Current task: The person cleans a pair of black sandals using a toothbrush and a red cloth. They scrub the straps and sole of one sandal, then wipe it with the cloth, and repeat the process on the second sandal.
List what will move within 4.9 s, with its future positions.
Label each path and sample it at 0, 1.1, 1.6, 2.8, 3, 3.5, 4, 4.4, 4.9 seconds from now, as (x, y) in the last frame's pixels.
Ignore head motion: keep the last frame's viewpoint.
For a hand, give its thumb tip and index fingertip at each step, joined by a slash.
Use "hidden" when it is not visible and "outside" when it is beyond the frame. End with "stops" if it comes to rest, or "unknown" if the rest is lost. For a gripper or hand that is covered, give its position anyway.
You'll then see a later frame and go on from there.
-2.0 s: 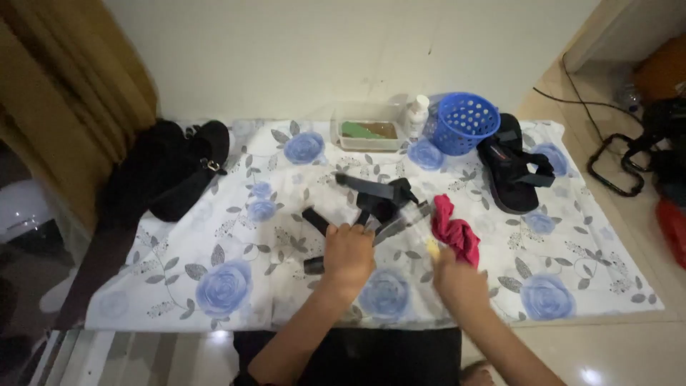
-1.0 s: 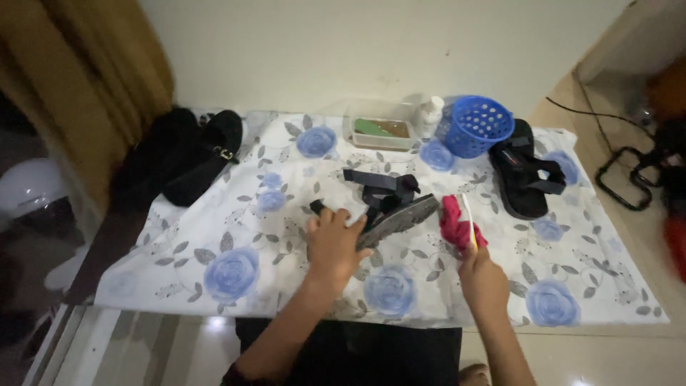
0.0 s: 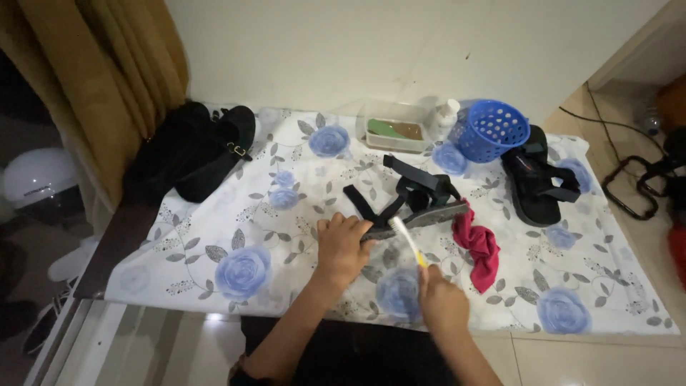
black strappy sandal: (407, 212) (407, 208) (404, 196) (409, 204) stops
yellow and white toothbrush: (415, 251) (460, 183) (422, 126) (430, 237) (415, 247) (450, 226) (437, 234) (452, 223) (437, 238)
left hand: (375, 241)/(370, 228) (376, 234)/(371, 223) (372, 218)/(364, 211) (378, 231)/(376, 219) (383, 225)/(376, 219) (384, 226)/(377, 220) (379, 232)/(377, 218) (387, 225)/(376, 222) (387, 229)/(374, 222)
right hand: (420, 272)/(431, 279) (466, 203)/(475, 219) (438, 129)/(436, 130) (435, 251)/(437, 263) (415, 266)/(428, 277) (446, 248)/(458, 255) (443, 254)/(445, 259) (445, 241)/(457, 250) (442, 263)/(449, 261)

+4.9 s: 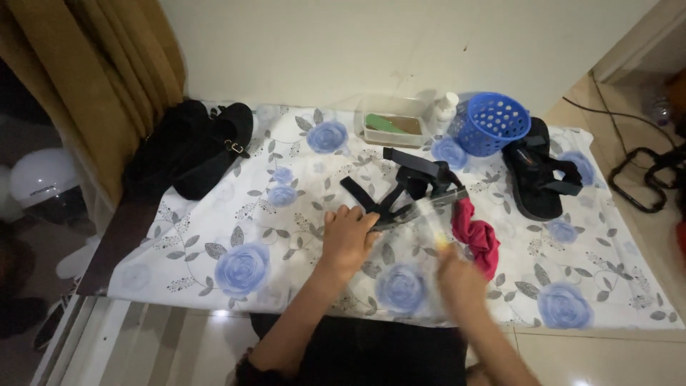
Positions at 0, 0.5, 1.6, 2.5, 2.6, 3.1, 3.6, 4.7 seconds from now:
yellow and white toothbrush: (437, 236) (456, 218) (432, 237) (417, 256) (443, 239) (412, 262) (424, 245) (440, 237)
left hand: (385, 228)/(372, 221) (383, 231)/(373, 221) (384, 235)/(382, 223) (392, 240)/(387, 228) (391, 238)/(387, 227) (390, 243)/(390, 227) (391, 238)/(387, 226) (373, 248)/(367, 236)
right hand: (443, 261)/(449, 259) (457, 241)/(466, 240) (440, 255)/(439, 269) (424, 274)/(425, 293) (446, 262)/(448, 281) (419, 280)/(422, 298) (429, 265)/(425, 277) (442, 254)/(442, 271)

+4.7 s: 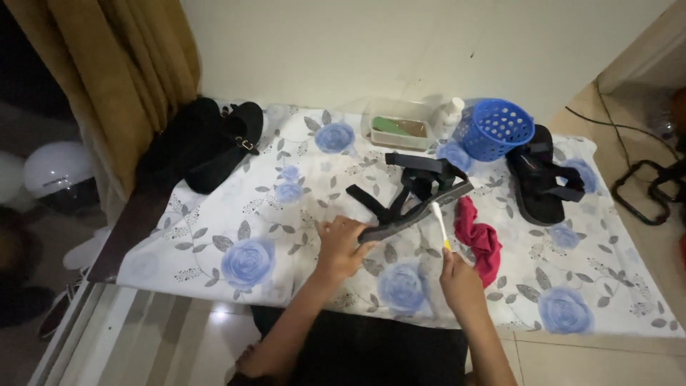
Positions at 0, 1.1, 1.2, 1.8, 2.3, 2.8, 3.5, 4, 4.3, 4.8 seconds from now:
black strappy sandal: (413, 207) (408, 200) (405, 202) (410, 198) (415, 199) (418, 203) (424, 200) (384, 181) (398, 202) (389, 183)
yellow and white toothbrush: (444, 235) (420, 248) (440, 224) (423, 253) (424, 266) (440, 250) (460, 242) (486, 224) (440, 127) (428, 134)
left hand: (378, 242)/(372, 231) (374, 242)/(373, 234) (378, 243)/(376, 240) (377, 240)/(376, 231) (393, 240)/(392, 232) (413, 240)/(401, 236) (431, 236)/(413, 234) (342, 183)/(327, 189) (368, 208)/(356, 209) (384, 220)/(377, 206)
right hand: (445, 251)/(444, 268) (427, 269)/(425, 277) (438, 238)/(443, 252) (423, 274)/(433, 282) (423, 290)/(438, 291) (435, 271)/(449, 282) (454, 266)/(470, 268) (487, 241)/(487, 247) (451, 140)/(454, 144) (442, 133)/(446, 136)

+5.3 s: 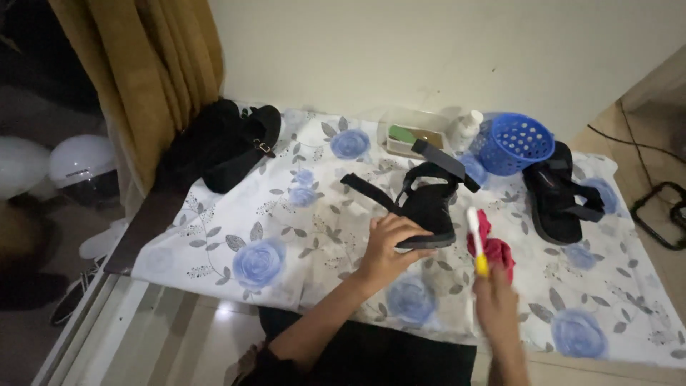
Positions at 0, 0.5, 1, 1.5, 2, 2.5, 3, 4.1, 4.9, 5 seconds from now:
black strappy sandal: (424, 204) (439, 217) (431, 214) (416, 213) (413, 215) (405, 208) (429, 220) (429, 220) (424, 220) (420, 217)
yellow and white toothbrush: (479, 252) (439, 287) (436, 282) (432, 268) (438, 249) (423, 250) (419, 259) (434, 259) (457, 234) (445, 240)
left hand: (437, 255)/(433, 237) (450, 266)/(447, 251) (426, 259)/(425, 249) (393, 261)/(401, 249) (396, 258)/(395, 250) (389, 242)/(382, 233) (395, 250)/(390, 243) (391, 248)/(388, 242) (392, 246)/(385, 239) (388, 244)/(382, 236)
right hand: (483, 276)/(478, 274) (440, 305)/(442, 305) (434, 299)/(432, 300) (431, 287)/(428, 287) (437, 262)/(435, 272) (418, 268)/(423, 272) (419, 273)/(428, 281) (433, 274)/(438, 286) (453, 246)/(459, 258) (442, 251)/(448, 262)

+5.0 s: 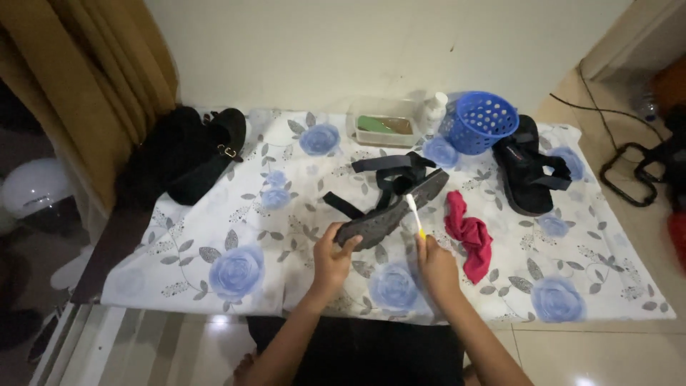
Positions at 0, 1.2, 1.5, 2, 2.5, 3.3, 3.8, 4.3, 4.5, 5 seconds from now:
black strappy sandal: (390, 205) (392, 204) (393, 202) (396, 200) (386, 198) (389, 203) (394, 200) (386, 187) (382, 184) (394, 198)
yellow and white toothbrush: (419, 225) (413, 224) (420, 210) (457, 186) (381, 260) (412, 243) (476, 217) (395, 120) stops
red cloth: (469, 234) (469, 234) (469, 234) (469, 234) (469, 234) (469, 234) (469, 234) (469, 234) (469, 234) (334, 256)
left hand: (361, 235)/(354, 229) (370, 242)/(358, 234) (371, 243)/(361, 234) (374, 241)/(362, 230) (351, 245)/(348, 233) (361, 251)/(352, 239) (355, 241)/(357, 235) (353, 231)/(347, 221) (352, 231)/(348, 221) (361, 258)/(358, 238)
right hand: (417, 237)/(425, 246) (404, 236)/(410, 251) (415, 219)/(424, 234) (457, 196)/(467, 208) (386, 275)/(403, 279) (412, 257)/(422, 273) (479, 227)/(477, 243) (414, 105)/(420, 91) (456, 195)/(481, 183) (357, 263)/(356, 246)

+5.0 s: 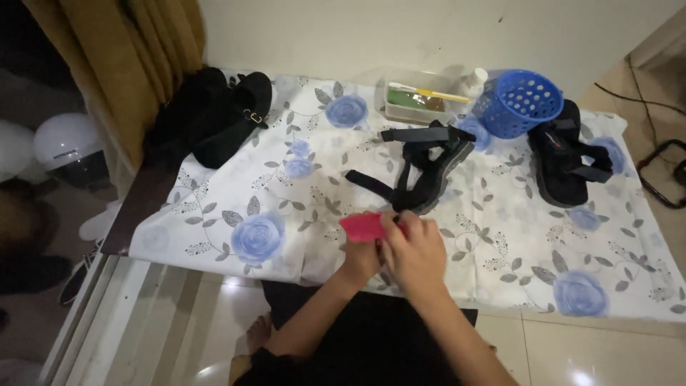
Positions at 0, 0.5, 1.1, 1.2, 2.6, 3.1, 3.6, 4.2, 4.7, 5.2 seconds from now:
black strappy sandal: (427, 174) (418, 181) (390, 166) (390, 174) (405, 173) (413, 174) (406, 178) (404, 182) (417, 180) (416, 181)
red cloth: (364, 226) (438, 175) (378, 223) (405, 241) (374, 209) (389, 218) (456, 180) (442, 180) (471, 192) (456, 190)
left hand: (387, 233)/(384, 212) (396, 232)/(389, 218) (375, 227)/(367, 193) (375, 225)/(368, 196) (365, 223)/(362, 190) (380, 221)/(374, 200) (379, 216)/(377, 202) (374, 222)/(376, 206) (374, 214)/(373, 206) (366, 213)/(374, 206)
right hand: (384, 237)/(384, 219) (450, 177)/(458, 177) (375, 237)/(381, 242) (426, 218)/(424, 216) (367, 219)/(376, 196) (410, 209)/(394, 189) (473, 180)/(469, 170) (442, 189)/(438, 186) (502, 178)/(496, 172) (468, 161)/(462, 160)

